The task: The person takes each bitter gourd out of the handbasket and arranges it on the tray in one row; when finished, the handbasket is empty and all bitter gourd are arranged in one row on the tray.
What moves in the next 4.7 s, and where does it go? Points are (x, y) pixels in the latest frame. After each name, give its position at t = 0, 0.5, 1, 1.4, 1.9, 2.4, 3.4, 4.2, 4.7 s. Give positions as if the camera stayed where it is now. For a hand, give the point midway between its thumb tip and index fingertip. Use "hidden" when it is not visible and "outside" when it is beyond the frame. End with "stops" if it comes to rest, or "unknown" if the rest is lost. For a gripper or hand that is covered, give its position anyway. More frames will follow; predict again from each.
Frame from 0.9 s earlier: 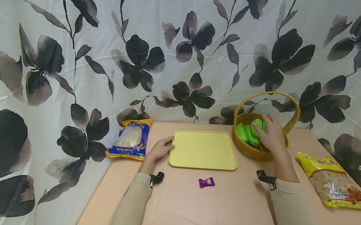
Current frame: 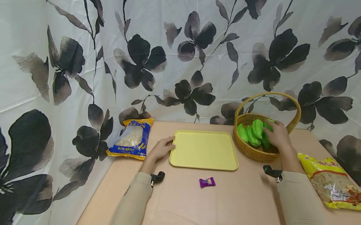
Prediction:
green bitter gourd: (269, 128) (268, 129) (265, 126) (263, 119) (250, 123) (237, 118) (214, 129) (199, 139) (196, 143)
right hand: (265, 123) (266, 124) (264, 119) (262, 111) (249, 116) (237, 111) (214, 123) (197, 134) (192, 137)

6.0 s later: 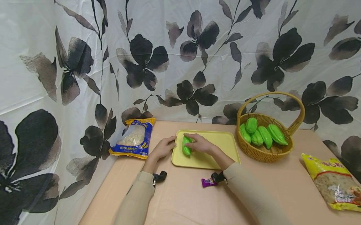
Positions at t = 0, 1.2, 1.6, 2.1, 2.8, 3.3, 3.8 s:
right hand: (183, 140) (179, 140) (181, 137) (193, 126) (212, 121) (236, 116) (249, 119)

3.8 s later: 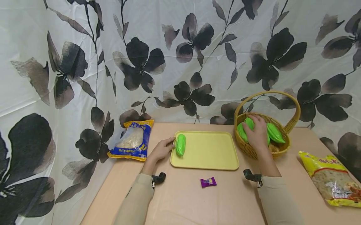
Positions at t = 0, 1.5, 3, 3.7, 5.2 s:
green bitter gourd: (249, 124) (249, 125) (250, 118) (250, 113) (214, 127)
right hand: (246, 119) (246, 119) (247, 114) (247, 110) (212, 124)

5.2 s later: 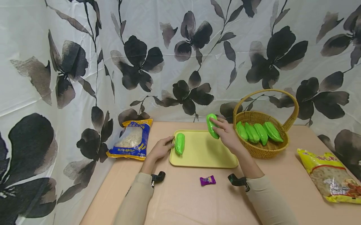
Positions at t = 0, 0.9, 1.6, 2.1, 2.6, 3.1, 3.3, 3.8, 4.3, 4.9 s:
green bitter gourd: (213, 126) (200, 139) (195, 143) (192, 145) stops
right hand: (211, 122) (196, 137) (191, 141) (187, 143) (186, 142) (185, 142) (186, 142) (189, 136) (200, 127) (229, 114)

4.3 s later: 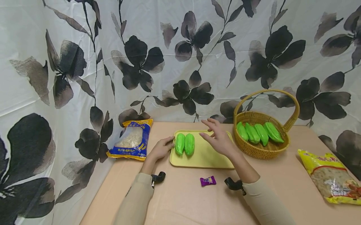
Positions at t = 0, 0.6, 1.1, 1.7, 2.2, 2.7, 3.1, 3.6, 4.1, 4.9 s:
green bitter gourd: (242, 131) (242, 131) (242, 131) (242, 131) (242, 131) (242, 131) (242, 128) (242, 127) (244, 121) (246, 111)
right hand: (200, 127) (229, 114) (241, 116) (238, 122) (237, 127) (238, 127) (239, 124) (239, 125) (242, 118) (241, 111)

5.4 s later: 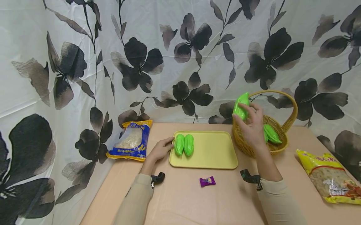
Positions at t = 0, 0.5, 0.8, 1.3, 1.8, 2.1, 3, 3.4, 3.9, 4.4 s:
green bitter gourd: (241, 107) (222, 117) (215, 121) (206, 132) (202, 141) (201, 143) (198, 145) stops
right hand: (236, 110) (218, 118) (211, 124) (201, 135) (197, 144) (196, 146) stops

